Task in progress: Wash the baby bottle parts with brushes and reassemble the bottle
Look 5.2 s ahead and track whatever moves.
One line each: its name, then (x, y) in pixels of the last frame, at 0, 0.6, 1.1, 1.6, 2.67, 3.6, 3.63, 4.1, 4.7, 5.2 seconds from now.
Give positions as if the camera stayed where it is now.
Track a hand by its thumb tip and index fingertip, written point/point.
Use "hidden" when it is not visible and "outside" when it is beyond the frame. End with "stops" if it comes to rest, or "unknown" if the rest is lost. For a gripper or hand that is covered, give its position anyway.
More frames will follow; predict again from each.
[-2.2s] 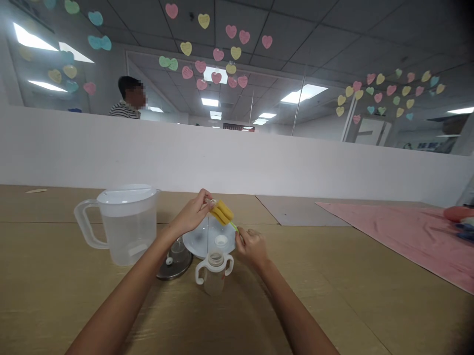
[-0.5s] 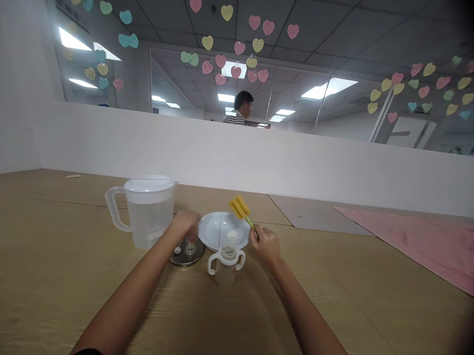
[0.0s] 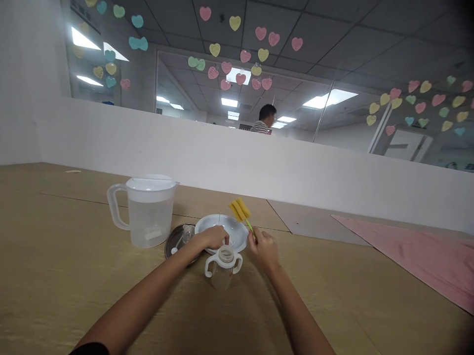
yellow sponge brush: (242, 213) (244, 211) (245, 211) (243, 212) (243, 214) (255, 207) (256, 207) (257, 199) (230, 216) (231, 216)
baby bottle with two handles: (223, 268) (223, 268) (223, 268) (223, 268) (223, 268) (230, 275) (232, 275) (226, 209) (220, 209) (213, 203)
white screw collar ring: (230, 223) (227, 200) (231, 200) (229, 204) (189, 249) stops
left hand: (224, 248)/(229, 246) (231, 201)/(229, 186) (236, 206)/(237, 193) (236, 213)/(236, 196) (197, 242)/(197, 232) (229, 279)/(239, 262) (229, 279)/(241, 262) (232, 217)/(233, 195) (220, 215)/(231, 204) (216, 204)/(227, 201)
right hand: (253, 231)/(252, 234) (251, 232)/(250, 234) (251, 233)/(249, 231) (252, 233)/(250, 232) (254, 233)/(252, 235) (262, 232)/(258, 222) (261, 232)/(258, 221) (262, 227)/(261, 222) (248, 233)/(242, 227) (252, 233)/(249, 229)

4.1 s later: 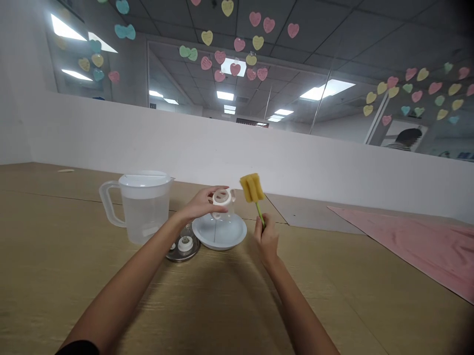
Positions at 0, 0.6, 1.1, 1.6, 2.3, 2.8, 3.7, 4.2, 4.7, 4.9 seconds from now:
yellow sponge brush: (253, 192) (227, 211) (229, 210) (247, 223) (246, 222) (246, 222) (247, 223) (255, 251) stops
baby bottle with two handles: (222, 203) (217, 204) (210, 198) (215, 200) (229, 266) (227, 262) stops
silicone nipple with weighted straw: (175, 243) (175, 243) (175, 243) (175, 243) (175, 243) (175, 243) (175, 243) (188, 224) (202, 204) (208, 196)
thin wire straw brush: (215, 232) (215, 232) (215, 232) (215, 232) (215, 232) (215, 232) (215, 232) (215, 226) (221, 222) (228, 170)
left hand: (227, 211)/(229, 189) (216, 209)/(227, 198) (212, 199)/(223, 196) (221, 204)/(217, 181) (224, 266)/(245, 257) (209, 215)/(205, 218) (178, 227)/(179, 228) unknown
right hand: (258, 220)/(258, 215) (245, 227)/(238, 220) (249, 226)/(246, 222) (260, 233)/(259, 235) (255, 241)/(255, 242) (252, 238)/(255, 242) (257, 232)/(258, 237) (221, 226)/(214, 225) (226, 216)/(220, 211) (229, 191)/(230, 184)

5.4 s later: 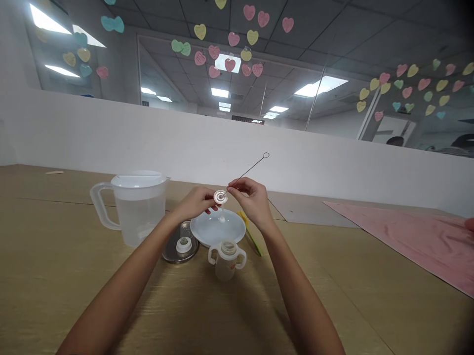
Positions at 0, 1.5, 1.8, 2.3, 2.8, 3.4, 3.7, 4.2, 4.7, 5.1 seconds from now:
silicone nipple with weighted straw: (220, 197) (226, 215) (229, 204) (223, 202) (224, 200) (223, 198) (223, 197) (232, 201) (216, 230) (215, 224)
thin wire straw brush: (249, 170) hidden (230, 192) (230, 187) (232, 192) (233, 196) (233, 194) (241, 192) (243, 196) (230, 217)
left hand: (220, 202)/(222, 206) (230, 219)/(230, 224) (231, 210)/(232, 215) (225, 204)/(227, 209) (227, 204)/(229, 208) (229, 202)/(229, 204) (229, 200)/(228, 201) (233, 206)/(229, 209) (214, 232)/(216, 234) (222, 224)/(221, 228)
right hand: (231, 188)/(229, 188) (250, 188)/(239, 208) (234, 187)/(233, 202) (225, 190)/(224, 201) (229, 187)/(226, 199) (227, 190)/(226, 194) (231, 190)/(230, 193) (256, 172)/(255, 175) (258, 175)/(257, 176) (242, 201)/(239, 199)

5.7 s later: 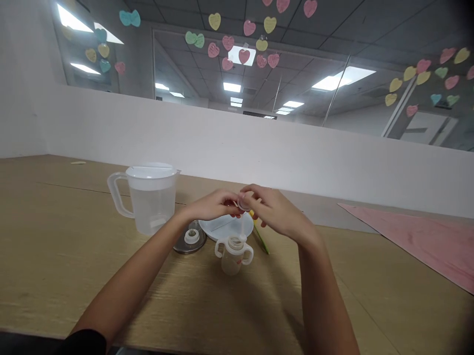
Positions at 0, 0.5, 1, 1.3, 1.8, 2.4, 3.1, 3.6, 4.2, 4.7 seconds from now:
white screw collar ring: (192, 236) (192, 236) (191, 232) (191, 235) (201, 229) (210, 221) (228, 226) (233, 233) (230, 240) (228, 240)
silicone nipple with weighted straw: (241, 205) (244, 205) (235, 237) (235, 239) hidden hidden (236, 242) (234, 241) (232, 231) hidden
left hand: (242, 211)/(246, 215) (228, 213)/(228, 216) (198, 229)/(196, 228) (194, 227)/(190, 228) (196, 225)/(200, 219) (203, 226)/(200, 228) (231, 261)/(230, 229) (227, 261)/(228, 233) (226, 261)/(227, 231) (222, 259)/(227, 237)
right hand: (244, 194)/(240, 199) (237, 209)/(238, 204) (229, 232)/(243, 230) (229, 235)/(239, 227) (195, 236)/(195, 219) (215, 224)/(206, 217) (220, 222)/(222, 221) (229, 229)/(227, 227) (235, 238)/(228, 232) (219, 230)/(231, 227)

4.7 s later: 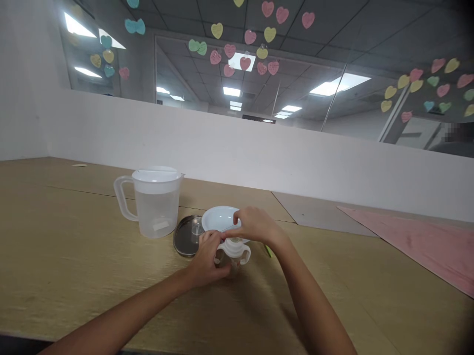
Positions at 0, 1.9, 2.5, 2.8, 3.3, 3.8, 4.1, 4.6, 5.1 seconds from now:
clear bottle cap: (196, 228) (196, 228) (196, 228) (196, 228) (196, 227) (195, 212) (209, 223) (238, 223) (234, 235)
left hand: (227, 263)/(231, 240) (234, 258)/(230, 246) (233, 258)/(231, 244) (227, 254)/(228, 240) (198, 230)/(201, 220) (197, 223)/(194, 206) (208, 233)/(200, 211) (233, 264)/(227, 224) (234, 262)/(230, 228)
right hand: (225, 233)/(236, 230) (213, 248)/(207, 232) (225, 249)/(222, 225) (225, 250)/(222, 225) (219, 242)/(221, 219) (213, 226)/(204, 200) (216, 233)/(206, 215) (244, 238)/(233, 217) (241, 248)/(230, 230)

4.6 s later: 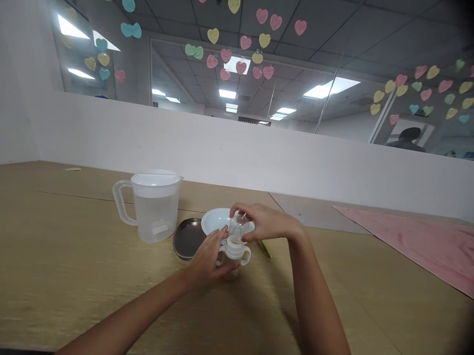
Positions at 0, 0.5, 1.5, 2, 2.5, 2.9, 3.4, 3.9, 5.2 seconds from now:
clear bottle cap: (238, 225) (233, 237) (236, 237) (234, 238) (237, 238) stops
left hand: (233, 266)/(227, 226) (235, 264)/(230, 230) (235, 263)/(231, 240) (233, 262)/(231, 241) (229, 260)/(228, 243) (233, 261)/(228, 234) stops
right hand: (245, 240)/(233, 219) (241, 249)/(230, 232) (239, 255)/(229, 229) (232, 248)/(233, 241) (231, 248)/(239, 240) (233, 249)/(239, 229) (238, 245)/(241, 226) (232, 245)/(241, 230) (237, 243)/(240, 226)

